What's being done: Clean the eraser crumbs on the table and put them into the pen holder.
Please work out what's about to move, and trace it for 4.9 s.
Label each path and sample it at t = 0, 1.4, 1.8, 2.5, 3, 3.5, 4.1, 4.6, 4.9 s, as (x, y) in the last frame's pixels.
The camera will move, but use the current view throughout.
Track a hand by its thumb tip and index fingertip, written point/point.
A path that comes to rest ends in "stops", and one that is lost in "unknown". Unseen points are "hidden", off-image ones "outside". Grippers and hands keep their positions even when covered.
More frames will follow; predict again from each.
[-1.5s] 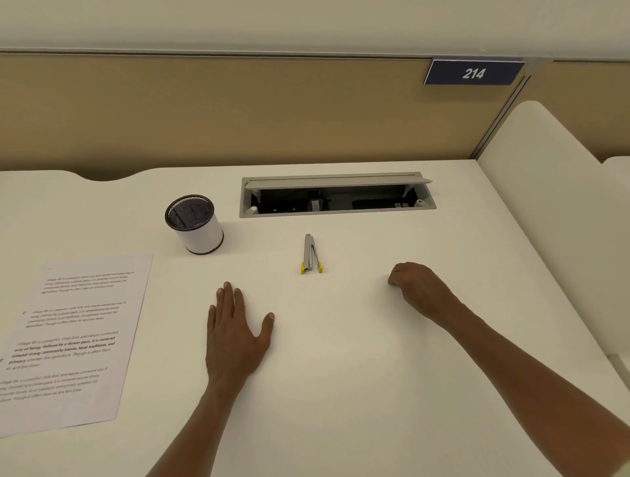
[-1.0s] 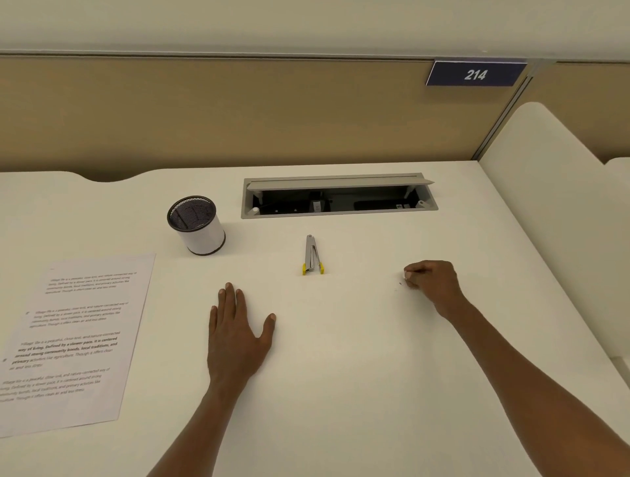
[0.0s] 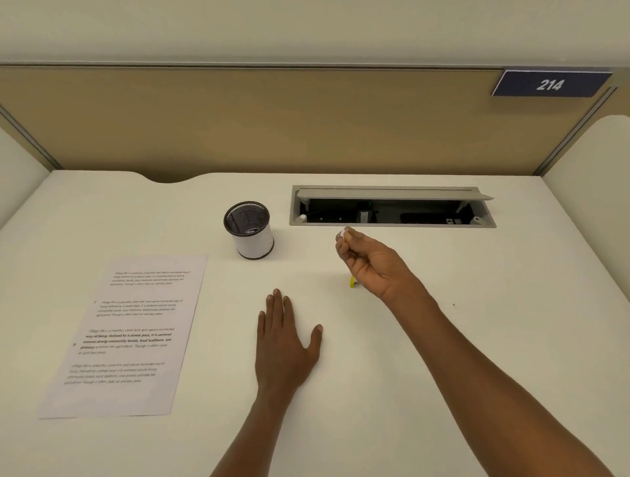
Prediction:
right hand: (343, 239)/(342, 232) (253, 214)/(247, 210) (258, 204)/(255, 211) (351, 257)/(363, 239) (476, 331)/(528, 327) (427, 314)/(455, 288) (448, 309)/(452, 316) (465, 314)/(452, 314) (470, 319)/(453, 314)

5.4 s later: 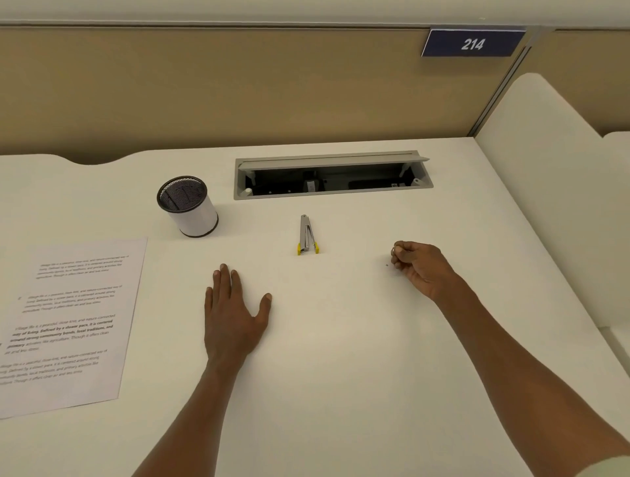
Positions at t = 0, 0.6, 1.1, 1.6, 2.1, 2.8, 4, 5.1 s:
small pinch of eraser crumbs: (396, 249) (302, 206) hidden hidden hidden hidden hidden hidden
right hand: (395, 253)/(392, 250) (300, 212)/(300, 208) (192, 181)/(188, 181) (193, 187)/(184, 188) (192, 174)/(173, 178) (347, 188)/(343, 180) (409, 272)/(384, 264) (421, 266)/(420, 261)

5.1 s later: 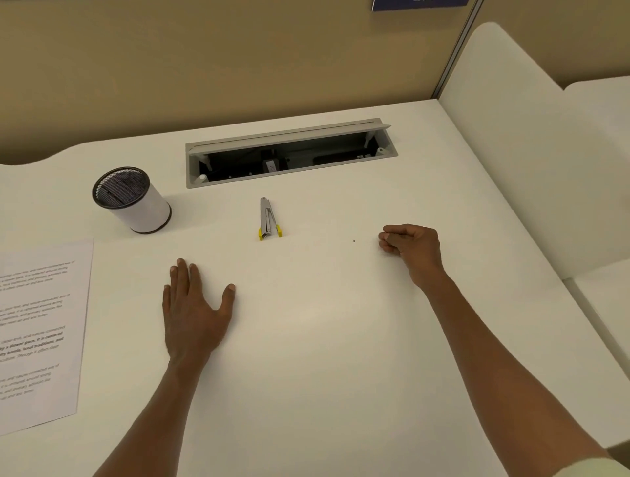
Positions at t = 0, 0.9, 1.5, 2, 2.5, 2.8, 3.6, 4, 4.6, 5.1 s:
right hand: (387, 239)/(385, 233) (361, 249)/(366, 228) (354, 241)/(357, 239) (365, 237)/(363, 244) (377, 217)/(374, 233) (365, 231)/(361, 238) (365, 241)/(363, 244) (365, 239)/(364, 246) (363, 219)/(363, 219) (282, 189)/(278, 194)

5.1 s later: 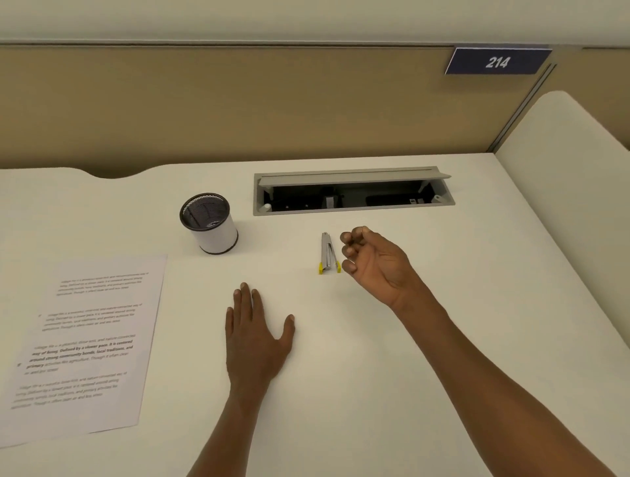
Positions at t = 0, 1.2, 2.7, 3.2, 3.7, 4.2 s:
right hand: (358, 232)/(356, 237) (208, 212)/(211, 208) (400, 283)/(395, 266) (411, 291)/(431, 269) (411, 272)/(410, 245) (416, 320)/(418, 291)

